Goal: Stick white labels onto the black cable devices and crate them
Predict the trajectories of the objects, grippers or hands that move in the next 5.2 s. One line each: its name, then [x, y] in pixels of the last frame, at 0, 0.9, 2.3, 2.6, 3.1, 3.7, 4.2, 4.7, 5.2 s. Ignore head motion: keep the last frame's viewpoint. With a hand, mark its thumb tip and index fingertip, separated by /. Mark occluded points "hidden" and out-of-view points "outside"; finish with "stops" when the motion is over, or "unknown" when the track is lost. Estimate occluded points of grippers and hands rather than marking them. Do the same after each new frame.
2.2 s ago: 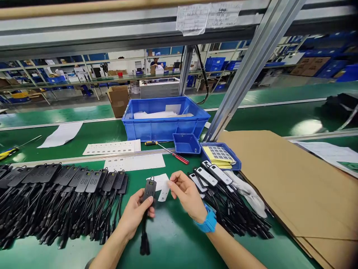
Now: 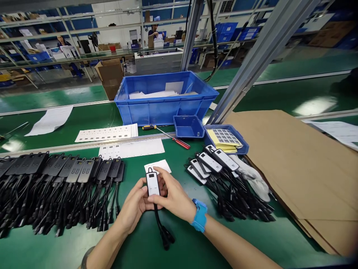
black cable device: [153, 185] [175, 170] hidden hidden hidden hidden [186, 171] stops
black cable device: [114, 168] [114, 168] [114, 168] [114, 168] [122, 172] [137, 178] [158, 191] [160, 192] [161, 193]
white label: [153, 184] [175, 169] hidden hidden hidden hidden [186, 171] stops
white label: hidden hidden [127, 148] [154, 162] [156, 172] [165, 180] [159, 190] [160, 193] [161, 193]
long white label backing sheet: [131, 149] [131, 149] [120, 158] [131, 155] stops
left hand: [150, 185]/[156, 179] [147, 182]/[146, 170] unknown
right hand: [150, 198]/[152, 168] [182, 176]/[171, 161] [138, 142]/[137, 145] [168, 160]/[167, 162] [167, 170]/[168, 173] [172, 167]/[172, 170] [160, 178]/[162, 180] [160, 181]/[163, 183] [161, 181]/[163, 184]

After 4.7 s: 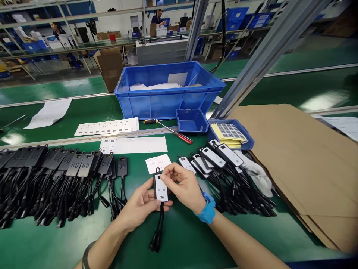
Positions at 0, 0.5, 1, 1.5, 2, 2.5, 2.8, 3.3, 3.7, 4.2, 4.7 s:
black cable device: [161, 187] [162, 187] [156, 186] [151, 183] [182, 163] stops
white label: [161, 188] [162, 188] [156, 185] [151, 182] [181, 163] stops
white label: hidden hidden hidden hidden hidden hidden hidden hidden [126, 146] [131, 145] [137, 152]
long white label backing sheet: [134, 145] [134, 145] [134, 145] [134, 145] [134, 145] [134, 145] [137, 157] [132, 157] [138, 162] [141, 154] [143, 159]
left hand: [165, 199]/[160, 173] [166, 199]/[163, 175] [152, 183]/[159, 175] [154, 183]/[152, 171] [154, 178]/[153, 161] [166, 174]/[161, 155] [167, 176]/[163, 155] [149, 168]/[151, 157] [126, 151]/[122, 141] [131, 153]/[126, 142] [134, 157]/[137, 149]
right hand: [161, 176]/[163, 178] [162, 176]/[164, 179] [155, 185]/[157, 167] [154, 182]/[149, 168] [185, 168]/[179, 154] [119, 146]/[121, 141] [119, 148]/[120, 148] [127, 138]/[125, 140] [136, 138]/[133, 135] [134, 154]/[133, 149] [137, 145]/[133, 137]

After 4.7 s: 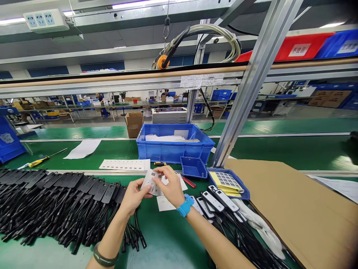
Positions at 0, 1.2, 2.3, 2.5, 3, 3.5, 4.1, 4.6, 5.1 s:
black cable device: [135, 201] [135, 201] [169, 216] [170, 218] [171, 217] [172, 218] [163, 215] [189, 199] [194, 202]
white label: [155, 182] [173, 180] [169, 211] [170, 212] [172, 213] [172, 214] [164, 212] [188, 199] [194, 201]
left hand: [153, 185]/[155, 181] [137, 183]/[133, 183] [172, 225]/[170, 212] [173, 224]/[171, 213] [174, 223]/[173, 212] [174, 224]/[173, 216] [165, 211]/[164, 206] [169, 212]/[172, 205] [157, 204]/[161, 199]
right hand: [155, 177]/[154, 171] [180, 185]/[181, 182] [170, 204]/[171, 205] [170, 204]/[172, 206] [172, 205]/[173, 206] [173, 206]/[175, 194] [167, 213]/[163, 197] [192, 209]/[187, 190] [147, 178]/[148, 174]

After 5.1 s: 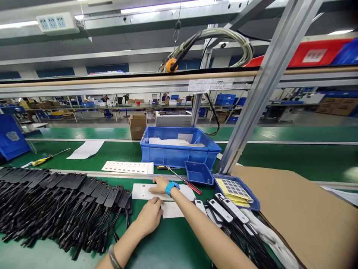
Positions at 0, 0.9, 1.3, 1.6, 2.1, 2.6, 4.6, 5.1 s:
white label: [143, 191] [153, 192] [159, 198] [168, 217] [164, 252] [165, 256] hidden [181, 206]
long white label backing sheet: [163, 192] [151, 192] [156, 201] [160, 216] [156, 254] [157, 257] hidden hidden
left hand: [160, 210]/[165, 204] [151, 199]/[144, 185] [162, 211]/[159, 196] [165, 223]/[165, 207] [164, 235]/[159, 229] [169, 246]/[161, 221] [129, 204]/[129, 197] [128, 199]/[122, 187]
right hand: [150, 182]/[151, 177] [162, 189]/[160, 179] [167, 209]/[163, 202] [173, 205]/[169, 204] [165, 230]/[164, 227] [168, 240]/[169, 235] unknown

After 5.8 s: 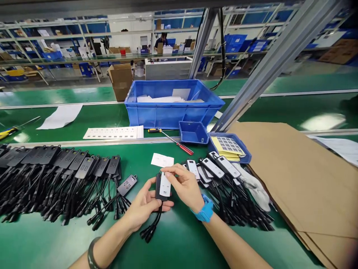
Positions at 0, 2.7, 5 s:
black cable device: [162, 186] [146, 183] outside
white label: [165, 185] [146, 183] outside
left hand: [166, 199]/[161, 180] [155, 188]/[146, 167] unknown
right hand: [167, 172]/[161, 171] [163, 187]/[165, 187] outside

